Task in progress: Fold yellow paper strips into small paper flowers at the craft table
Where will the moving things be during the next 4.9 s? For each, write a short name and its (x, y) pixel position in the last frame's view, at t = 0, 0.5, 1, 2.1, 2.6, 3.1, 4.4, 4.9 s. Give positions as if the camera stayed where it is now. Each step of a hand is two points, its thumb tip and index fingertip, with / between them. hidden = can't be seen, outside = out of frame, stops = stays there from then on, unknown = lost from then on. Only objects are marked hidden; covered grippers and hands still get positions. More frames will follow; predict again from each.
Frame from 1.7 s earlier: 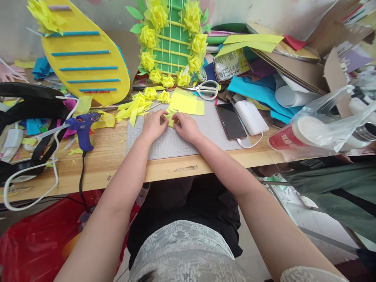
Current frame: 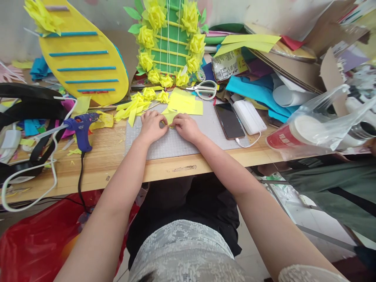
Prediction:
black headset with white cable: (26, 126) (26, 126) (26, 126) (26, 126) (26, 126) (8, 121) hidden hidden
left hand: (169, 126)/(167, 126) (168, 127)/(167, 125) (161, 123)/(161, 123) (121, 91)/(124, 82) (53, 115)/(34, 123) (80, 122)/(63, 130) unknown
right hand: (175, 124)/(170, 127) (176, 124)/(170, 127) (176, 125)/(169, 127) (190, 116)/(186, 110) (190, 117)/(186, 112) (187, 118)/(184, 113) (185, 119)/(181, 116) (185, 120)/(181, 116)

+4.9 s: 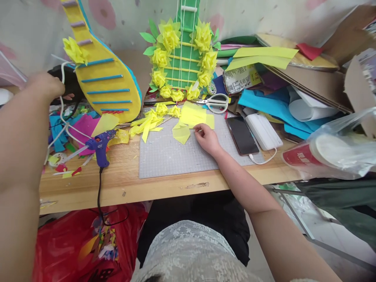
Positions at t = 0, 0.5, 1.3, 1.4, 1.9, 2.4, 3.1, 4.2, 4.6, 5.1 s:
right hand: (197, 134)/(193, 130) (197, 134)/(192, 129) (185, 142)/(183, 128) (186, 139)/(181, 128) (194, 137)/(189, 129) (192, 138)/(189, 130) (190, 134)/(189, 128) (191, 139)/(188, 131) (191, 135)/(188, 128) (192, 135)/(188, 129)

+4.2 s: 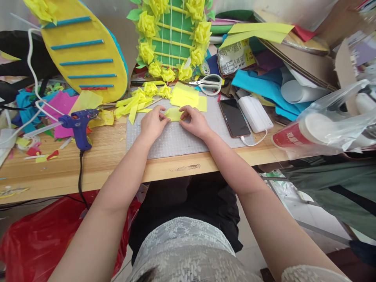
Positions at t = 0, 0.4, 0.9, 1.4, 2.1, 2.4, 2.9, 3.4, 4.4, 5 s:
small yellow paper piece: (173, 114) (173, 114) (174, 114) (175, 114) (174, 115) (173, 115) (176, 119) (176, 119) (175, 123) (175, 129)
left hand: (168, 120)/(166, 111) (168, 119)/(162, 106) (167, 119)/(163, 105) (170, 118)/(171, 119) (165, 119)/(171, 118) (165, 120)/(170, 114) (176, 110)/(177, 104) (177, 115)/(179, 113) (176, 123)/(178, 114) (177, 128)/(182, 118)
right hand: (182, 122)/(178, 113) (182, 117)/(179, 110) (183, 118)/(179, 112) (181, 118)/(177, 117) (184, 118)/(177, 116) (184, 118)/(177, 116) (194, 112)/(191, 106) (195, 112)/(192, 106) (196, 111)/(194, 106) (197, 111)/(195, 104)

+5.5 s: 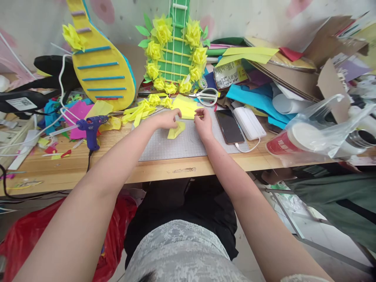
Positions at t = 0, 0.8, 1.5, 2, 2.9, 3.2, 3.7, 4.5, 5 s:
small yellow paper piece: (176, 130) (172, 120) (171, 125) (171, 125) (170, 124) (169, 125) (171, 125) stops
left hand: (174, 128)/(181, 118) (170, 128)/(172, 118) (165, 131)/(168, 121) (166, 129)/(168, 122) (166, 127)/(164, 117) (165, 127)/(162, 119) (167, 127)/(170, 128) stops
right hand: (197, 118)/(196, 112) (181, 122)/(175, 117) (179, 128)/(176, 122) (177, 128)/(177, 122) (178, 126)/(176, 120) (178, 126)/(177, 123) (178, 125)/(177, 124) (180, 125)/(179, 123) (178, 127)/(180, 121)

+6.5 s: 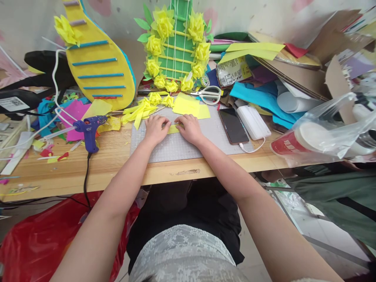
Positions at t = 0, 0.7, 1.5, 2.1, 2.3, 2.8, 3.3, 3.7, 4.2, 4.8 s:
small yellow paper piece: (173, 129) (174, 128) (171, 129) (171, 128) (171, 122) (168, 121) (170, 121) (170, 119) (173, 116) (173, 118)
right hand: (178, 126)/(174, 123) (178, 126)/(173, 123) (177, 129)/(174, 129) (173, 128)/(172, 124) (175, 123)/(174, 121) (173, 115)/(176, 113) (172, 114)/(178, 109) (172, 113)/(178, 107) (176, 107)/(184, 104) (175, 107)/(183, 104)

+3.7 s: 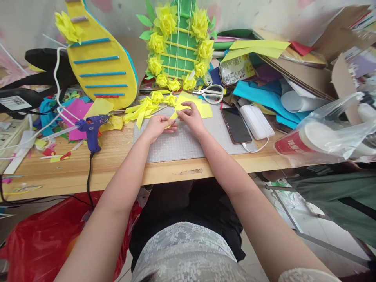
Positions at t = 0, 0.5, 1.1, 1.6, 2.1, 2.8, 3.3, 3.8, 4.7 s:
small yellow paper piece: (173, 118) (176, 115) (176, 117) (174, 116) (175, 117) (177, 118) (166, 110) (128, 83) (142, 112)
left hand: (176, 121)/(175, 122) (177, 119)/(176, 121) (178, 121)/(177, 123) (175, 118)/(176, 122) (172, 119)/(170, 127) (178, 125)/(175, 124) (164, 118)/(161, 117) (128, 96)/(126, 94) (145, 117)/(140, 108)
right hand: (175, 112)/(181, 106) (179, 106)/(187, 103) (178, 106)/(185, 103) (174, 114)/(183, 106) (178, 110)/(188, 105) (180, 111)/(187, 105) (193, 105)/(199, 102) (195, 106)/(200, 104) (194, 108)/(198, 105)

